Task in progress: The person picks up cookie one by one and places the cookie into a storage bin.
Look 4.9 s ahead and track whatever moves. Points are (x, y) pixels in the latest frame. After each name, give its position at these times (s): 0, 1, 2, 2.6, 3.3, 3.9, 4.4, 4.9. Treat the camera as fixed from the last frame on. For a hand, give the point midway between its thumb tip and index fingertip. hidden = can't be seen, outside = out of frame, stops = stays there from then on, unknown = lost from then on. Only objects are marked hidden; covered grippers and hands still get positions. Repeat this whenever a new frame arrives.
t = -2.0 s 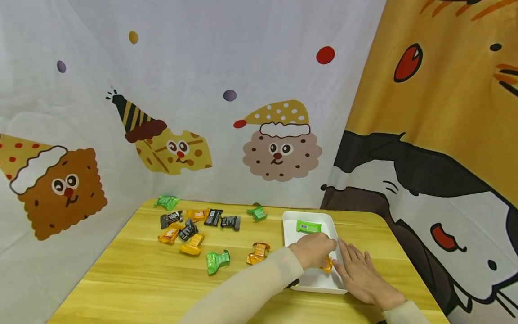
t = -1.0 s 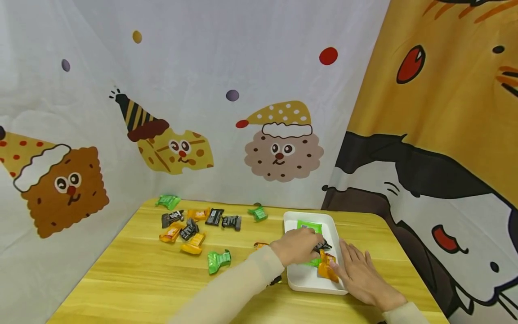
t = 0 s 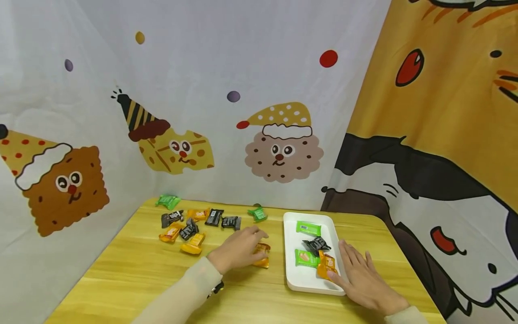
orange wrapped cookie: (262, 256) (262, 254) (263, 255) (263, 256) (262, 258) (262, 257) (267, 249) (279, 236)
left hand: (268, 247) (265, 257) (263, 258) (262, 260) (264, 263) (265, 261) (269, 252) (281, 239)

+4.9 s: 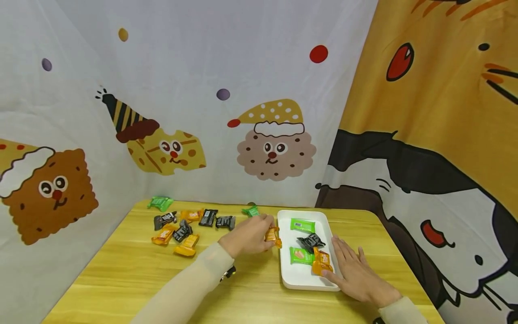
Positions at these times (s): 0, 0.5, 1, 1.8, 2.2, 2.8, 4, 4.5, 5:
orange wrapped cookie: (273, 236) (288, 232) (294, 237) (292, 242) stops
green wrapped cookie: (206, 258) (206, 258) (206, 258) (206, 258) (206, 258) (206, 258) (218, 259) stops
left hand: (275, 238) (291, 233) (295, 235) (295, 238) (296, 236) (284, 236) (227, 260) (225, 263) (224, 264)

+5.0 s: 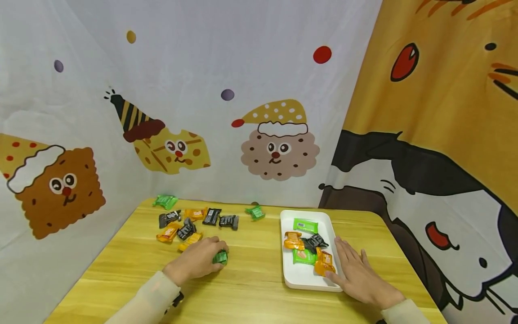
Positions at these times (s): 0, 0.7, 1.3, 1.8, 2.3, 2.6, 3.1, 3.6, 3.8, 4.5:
green wrapped cookie: (220, 257) (221, 258) (224, 254) (239, 251) (257, 249) (268, 248) (282, 247) (297, 254) (303, 258) (312, 268)
left hand: (227, 262) (227, 262) (231, 258) (246, 254) (263, 252) (275, 250) (289, 249) (303, 258) (308, 262) (318, 273)

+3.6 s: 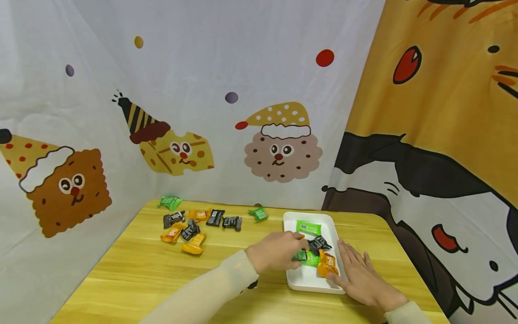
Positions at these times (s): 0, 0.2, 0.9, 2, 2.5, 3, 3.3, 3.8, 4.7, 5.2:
green wrapped cookie: (299, 256) (306, 259) (315, 269) (311, 277) stops
left hand: (306, 260) (311, 264) (321, 275) (324, 276) (322, 271) (309, 257) (299, 248) (283, 237) (246, 229) (240, 229)

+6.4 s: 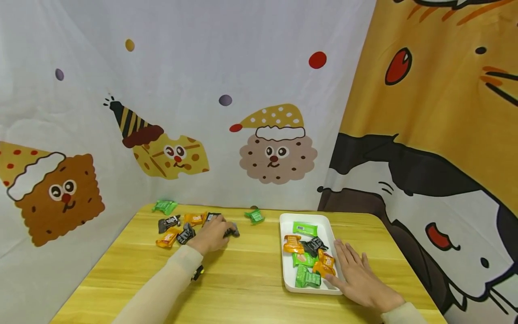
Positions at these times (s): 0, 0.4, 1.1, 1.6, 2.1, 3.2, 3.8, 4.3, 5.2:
black wrapped cookie: (232, 231) (233, 233) (234, 234) (238, 233) (245, 228) (273, 220) (283, 220) (293, 224) (294, 225)
left hand: (234, 236) (234, 237) (235, 239) (240, 237) (248, 232) (275, 224) (286, 224) (295, 228) (298, 230)

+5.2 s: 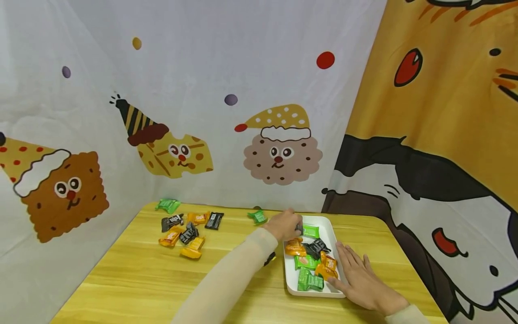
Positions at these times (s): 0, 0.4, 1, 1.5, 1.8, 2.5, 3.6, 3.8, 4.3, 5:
green wrapped cookie: (258, 217) (258, 217) (258, 217) (258, 217) (260, 215) (259, 229) (259, 228) (265, 226) (284, 227) (302, 229)
left hand: (302, 232) (295, 227) (277, 221) (268, 222) (267, 226) (263, 232) (264, 231) (268, 229) (290, 228) (305, 231)

